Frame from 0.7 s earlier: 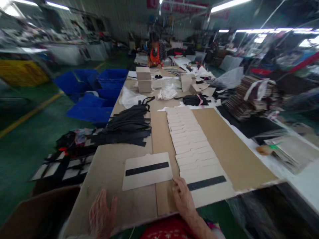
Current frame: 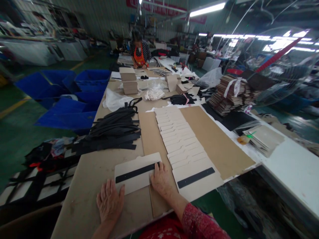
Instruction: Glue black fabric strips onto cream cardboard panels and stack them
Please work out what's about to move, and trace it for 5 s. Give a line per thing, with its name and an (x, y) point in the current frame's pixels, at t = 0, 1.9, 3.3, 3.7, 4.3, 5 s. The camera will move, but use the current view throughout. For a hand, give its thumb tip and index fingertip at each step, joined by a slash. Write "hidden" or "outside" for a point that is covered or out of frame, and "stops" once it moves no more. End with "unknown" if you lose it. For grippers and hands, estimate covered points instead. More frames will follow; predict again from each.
cream cardboard panel with black strip: (139, 173) (230, 159) (228, 155) (231, 153) stops
glue bottle with green nozzle: (243, 139) (243, 139) (244, 139) (248, 136) (254, 153) (253, 151)
left hand: (121, 187)/(113, 180) (189, 175)/(186, 162) (237, 172)/(231, 156) (244, 169)/(233, 155) (232, 167)/(224, 154) (233, 166)/(223, 154)
right hand: (152, 175)/(155, 163) (243, 155)/(240, 149) (243, 138)/(246, 138) (248, 135)/(250, 136) (257, 149)/(254, 149) (256, 147)/(254, 148)

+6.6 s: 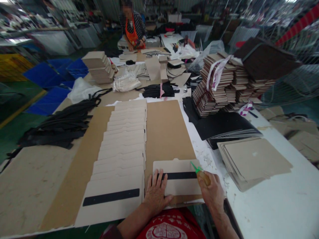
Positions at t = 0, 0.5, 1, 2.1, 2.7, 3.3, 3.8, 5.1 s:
glue bottle with green nozzle: (203, 179) (203, 178) (189, 178) (180, 178) (167, 179) (183, 181) (172, 181) (147, 199)
right hand: (201, 176)/(204, 173) (200, 176)/(203, 173) (187, 177)/(188, 173) (178, 177)/(180, 173) (166, 179)/(167, 173) (180, 180)/(184, 176) (169, 179)/(173, 174) (141, 198)/(152, 193)

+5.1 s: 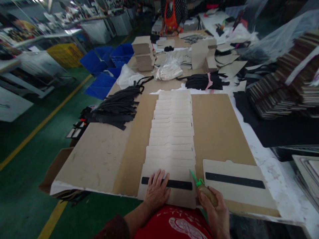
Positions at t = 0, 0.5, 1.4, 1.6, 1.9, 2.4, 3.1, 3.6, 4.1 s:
glue bottle with green nozzle: (206, 195) (197, 191) (179, 185) (175, 183) (171, 183) (162, 179) (156, 177) (161, 176) (166, 178)
left hand: (167, 187)/(169, 174) (167, 188)/(169, 175) (164, 189)/(166, 179) (162, 191)/(166, 179) (162, 191)/(164, 181) (161, 190)/(164, 184) (160, 193)/(160, 192) (158, 195)/(159, 195) (152, 195)/(156, 192)
right hand: (203, 193)/(208, 189) (195, 190)/(198, 186) (177, 185)/(179, 180) (173, 184)/(175, 178) (169, 183)/(171, 177) (160, 180)/(162, 174) (155, 177)/(156, 172) (158, 177)/(160, 171) (162, 175)/(166, 171)

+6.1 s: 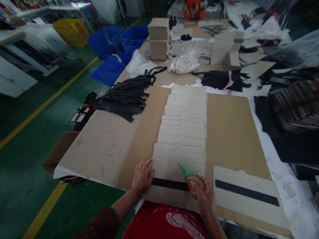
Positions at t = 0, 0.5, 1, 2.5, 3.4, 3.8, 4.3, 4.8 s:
glue bottle with green nozzle: (195, 184) (191, 180) (180, 175) (213, 180) (204, 176) (196, 173) (184, 168) (173, 165)
left hand: (153, 170)/(154, 161) (153, 171)/(154, 161) (153, 172)/(154, 162) (154, 161)/(156, 153) stops
right hand: (192, 181)/(197, 177) (187, 177)/(191, 174) (177, 174)/(181, 170) (214, 177)/(217, 176) (202, 172)/(206, 171) (193, 169)/(197, 167) (181, 166)/(185, 163) (171, 163)/(175, 160)

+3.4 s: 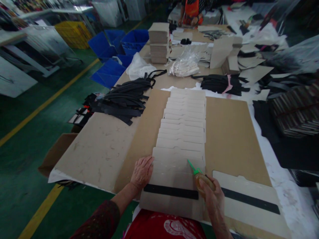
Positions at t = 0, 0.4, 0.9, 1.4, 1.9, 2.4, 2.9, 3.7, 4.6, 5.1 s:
glue bottle with green nozzle: (203, 183) (195, 179) (183, 174) (171, 171) (180, 173) (214, 177) (204, 174) (186, 168) (169, 164) (190, 167)
left hand: (152, 166)/(155, 158) (152, 166)/(155, 159) (152, 167)/(155, 158) (152, 167)/(155, 159) (151, 167)/(155, 160) (152, 166)/(155, 159) (152, 166)/(155, 159) (152, 167)/(155, 158) (152, 167)/(156, 159) (149, 160)/(151, 152)
right hand: (201, 178)/(205, 177) (192, 175)/(196, 173) (180, 171)/(184, 168) (169, 169)/(173, 165) (179, 168)/(181, 166) (213, 172)/(216, 173) (202, 169)/(206, 169) (183, 165)/(187, 163) (167, 161)/(171, 158) (192, 163)/(190, 161)

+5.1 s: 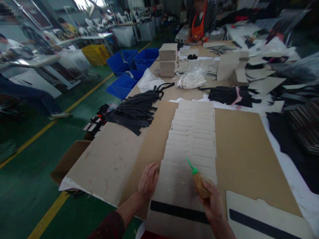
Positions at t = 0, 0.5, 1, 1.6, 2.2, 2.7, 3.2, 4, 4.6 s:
glue bottle with green nozzle: (201, 185) (226, 186) (217, 182) (206, 177) (189, 171) (180, 167) (215, 172) (220, 172) (208, 167)
left hand: (156, 172)/(159, 164) (163, 163)/(167, 156) (164, 163)/(167, 156) (164, 163)/(167, 156) (164, 164)/(167, 157) (163, 164)/(167, 157) (163, 157)/(166, 149) stops
right hand: (202, 179)/(200, 177) (225, 179)/(228, 180) unknown

